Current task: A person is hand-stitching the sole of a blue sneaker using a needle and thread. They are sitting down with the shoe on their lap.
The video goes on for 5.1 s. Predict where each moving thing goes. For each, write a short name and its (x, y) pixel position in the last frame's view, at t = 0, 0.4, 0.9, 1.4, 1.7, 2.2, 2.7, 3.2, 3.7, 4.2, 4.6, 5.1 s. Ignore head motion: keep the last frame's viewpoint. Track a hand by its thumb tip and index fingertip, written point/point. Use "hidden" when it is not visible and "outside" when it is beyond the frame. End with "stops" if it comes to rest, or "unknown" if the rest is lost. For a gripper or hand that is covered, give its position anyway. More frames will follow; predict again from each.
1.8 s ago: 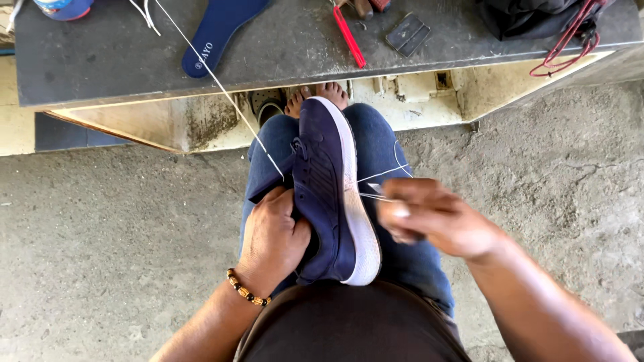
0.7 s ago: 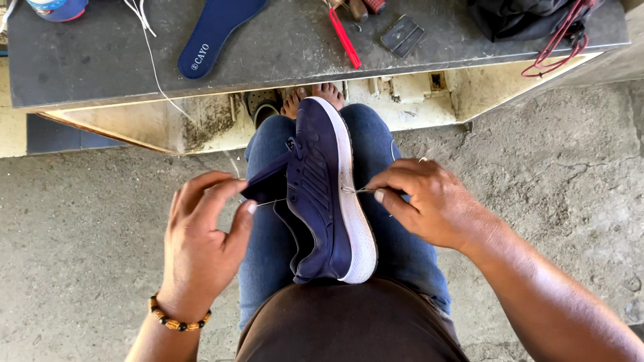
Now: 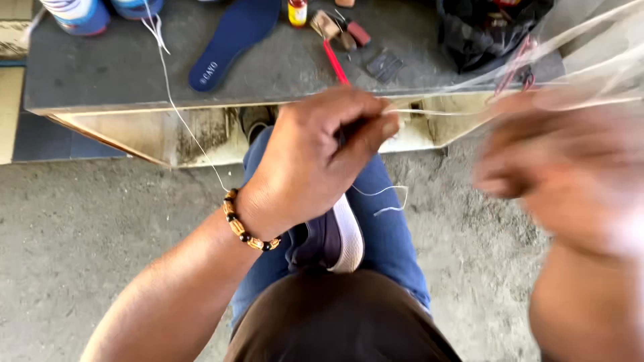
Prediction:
blue sneaker with white sole: (327, 231) (327, 231) (327, 231) (327, 231) (327, 231) (316, 202) (319, 204) (319, 200) (318, 200) (318, 204) (316, 204) (325, 199)
stitching awl: (370, 195) (380, 189) (441, 139) (354, 188) (400, 204) (352, 201) (399, 188) (364, 214) (362, 216) (345, 207) (335, 210) (349, 204)
white thread: (423, 109) (412, 57) (354, 168) (285, 226) (287, 220) (264, 212) (266, 215) (250, 213) (250, 213) (250, 213) (250, 213) (242, 203)
left hand: (392, 129)/(387, 138) (390, 75)/(394, 79) (278, 225)/(280, 211) (276, 230)/(268, 240) (279, 232)/(280, 232) (255, 214)/(235, 231) (262, 223)/(258, 217) (328, 234)/(326, 225) (324, 233)/(325, 220) (319, 242)/(320, 234) (317, 242)/(316, 238) (305, 233)/(299, 231)
right hand: (496, 169)/(487, 161) (376, 170)/(368, 178) (437, 146)/(436, 115) (351, 194)/(347, 175) (379, 187)/(379, 209) (326, 222)/(358, 216) (392, 195)/(381, 188) (364, 220)/(345, 202) (367, 223)/(347, 208) (361, 207)/(347, 213) (349, 217)/(348, 222) (356, 208)/(356, 210)

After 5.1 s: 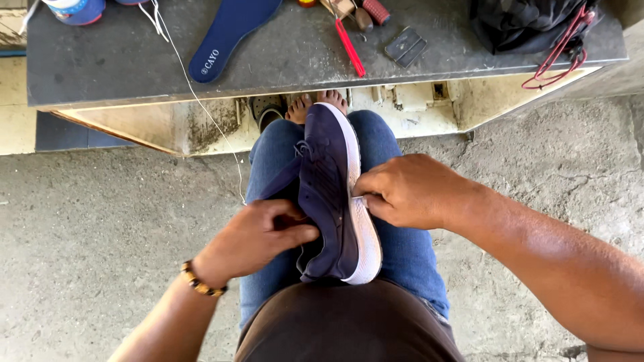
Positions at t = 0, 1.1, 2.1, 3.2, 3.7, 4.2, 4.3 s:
blue sneaker with white sole: (332, 194) (329, 197) (326, 196) (316, 271) (316, 271) (329, 196) (328, 197)
stitching awl: (360, 198) (376, 186) (363, 196) outside (631, 185) (396, 190) (374, 191)
white thread: (243, 197) (262, 178) (263, 211) (457, 130) (409, 183) (244, 200) (240, 191)
left hand: (310, 230)/(306, 226) (306, 227)/(318, 207) (207, 210)/(213, 193) (410, 159)/(396, 173) (326, 164)/(338, 131) (290, 226)/(286, 226) (288, 223)/(281, 229)
right hand: (367, 203)/(367, 203) (356, 198)/(398, 190) (373, 197)/(366, 193) (600, 219)/(565, 194) outside (394, 187)/(391, 151) (370, 199)/(368, 174)

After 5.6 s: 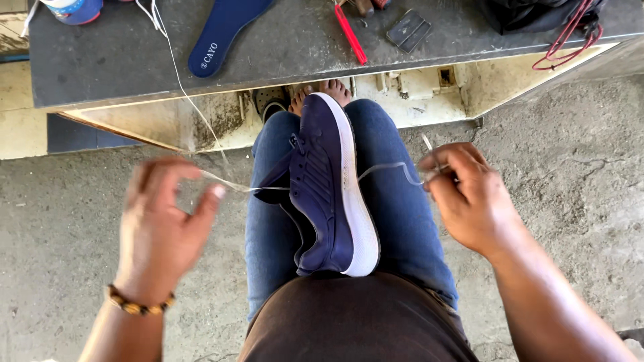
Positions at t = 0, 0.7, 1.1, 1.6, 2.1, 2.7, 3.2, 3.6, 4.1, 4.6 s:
stitching awl: (441, 169) (377, 204) (376, 203) (350, 199) (360, 195) (371, 188) (363, 186) (360, 191) (369, 193) (359, 189)
white thread: (252, 188) (265, 179) (265, 179) (265, 179) (265, 179) (265, 164) (272, 215) (253, 169) (232, 135) (272, 202)
left hand: (220, 188)/(207, 179) (332, 228)/(333, 210) (327, 229)/(329, 212) (331, 234)/(331, 221) (311, 220)/(317, 195) (255, 173)/(260, 156) (240, 216)/(253, 219) (302, 213)/(300, 201) (300, 167)/(292, 140) (254, 211)/(257, 202)
right hand: (421, 175)/(418, 163) (378, 211)/(359, 194) (381, 210)/(358, 194) (377, 201)/(350, 205) (361, 202)/(364, 201) (366, 197)/(363, 188) (367, 192)/(363, 185) (362, 197)/(366, 189) (368, 202)/(372, 192) (359, 198)/(366, 192)

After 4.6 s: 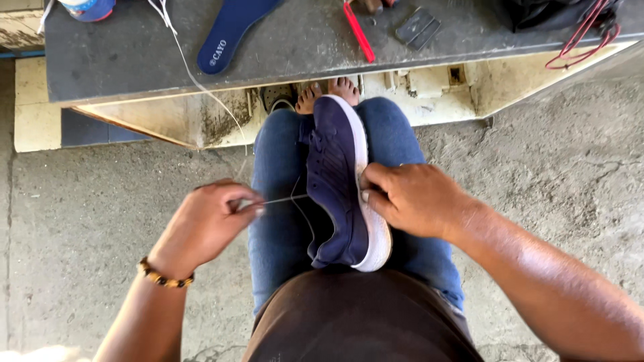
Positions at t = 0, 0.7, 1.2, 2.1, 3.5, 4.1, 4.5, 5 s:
stitching awl: (366, 189) (365, 192) (365, 191) (363, 189) (383, 194) (405, 216) (452, 213) (413, 193)
white thread: (280, 200) (279, 180) (276, 173) (279, 170) (273, 195) (292, 208) (398, 181) (395, 172)
left hand: (262, 208)/(264, 200) (306, 211)/(310, 219) (316, 214)/(330, 204) (312, 211)/(325, 201) (260, 208)/(257, 186) (292, 213)/(292, 210) (314, 230)/(303, 228) (273, 216)/(271, 223)
right hand: (367, 198)/(373, 192) (365, 199)/(370, 191) (367, 202)/(371, 190) (365, 197)/(371, 190) (387, 199)/(377, 194) (402, 216)/(391, 215) (455, 200)/(445, 177) (615, 155)/(616, 130)

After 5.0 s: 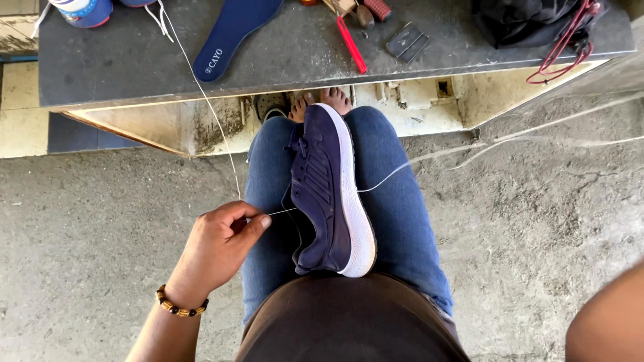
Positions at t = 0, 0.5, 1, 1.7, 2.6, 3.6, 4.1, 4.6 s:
stitching awl: (405, 198) (376, 184) (372, 196) (398, 201) (369, 189) outside hidden hidden
white thread: (387, 178) (291, 220) (295, 214) (296, 217) (297, 217) (447, 183) (518, 252) (405, 240)
left hand: (266, 221)/(265, 227) (271, 233)/(272, 240) (291, 226)/(292, 222) (292, 227)/(294, 223) (293, 229)/(294, 225) (376, 185)/(377, 172) (417, 264)/(426, 234) outside
right hand: (594, 165)/(594, 141) (373, 194)/(378, 198) (384, 204)/(372, 192) (379, 203)/(370, 173) (383, 194)/(369, 185) (624, 220)/(643, 206) unknown

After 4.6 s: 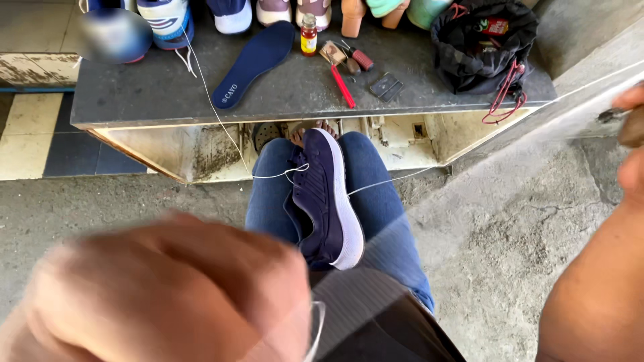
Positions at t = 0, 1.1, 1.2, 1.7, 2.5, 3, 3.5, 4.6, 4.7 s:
stitching awl: hidden (375, 201) (371, 213) (360, 211) (386, 214) (376, 216) (364, 212) (344, 206) (342, 207)
white thread: (387, 181) (297, 210) (294, 216) (284, 203) (275, 195) (281, 195) stops
left hand: outside/(400, 299) (295, 217)/(279, 234) (284, 219)/(270, 237) (287, 219)/(278, 208) (336, 232)/(308, 233) (328, 232)/(328, 221) (322, 236)/(325, 222) (322, 234)/(325, 225) (323, 234)/(325, 227)

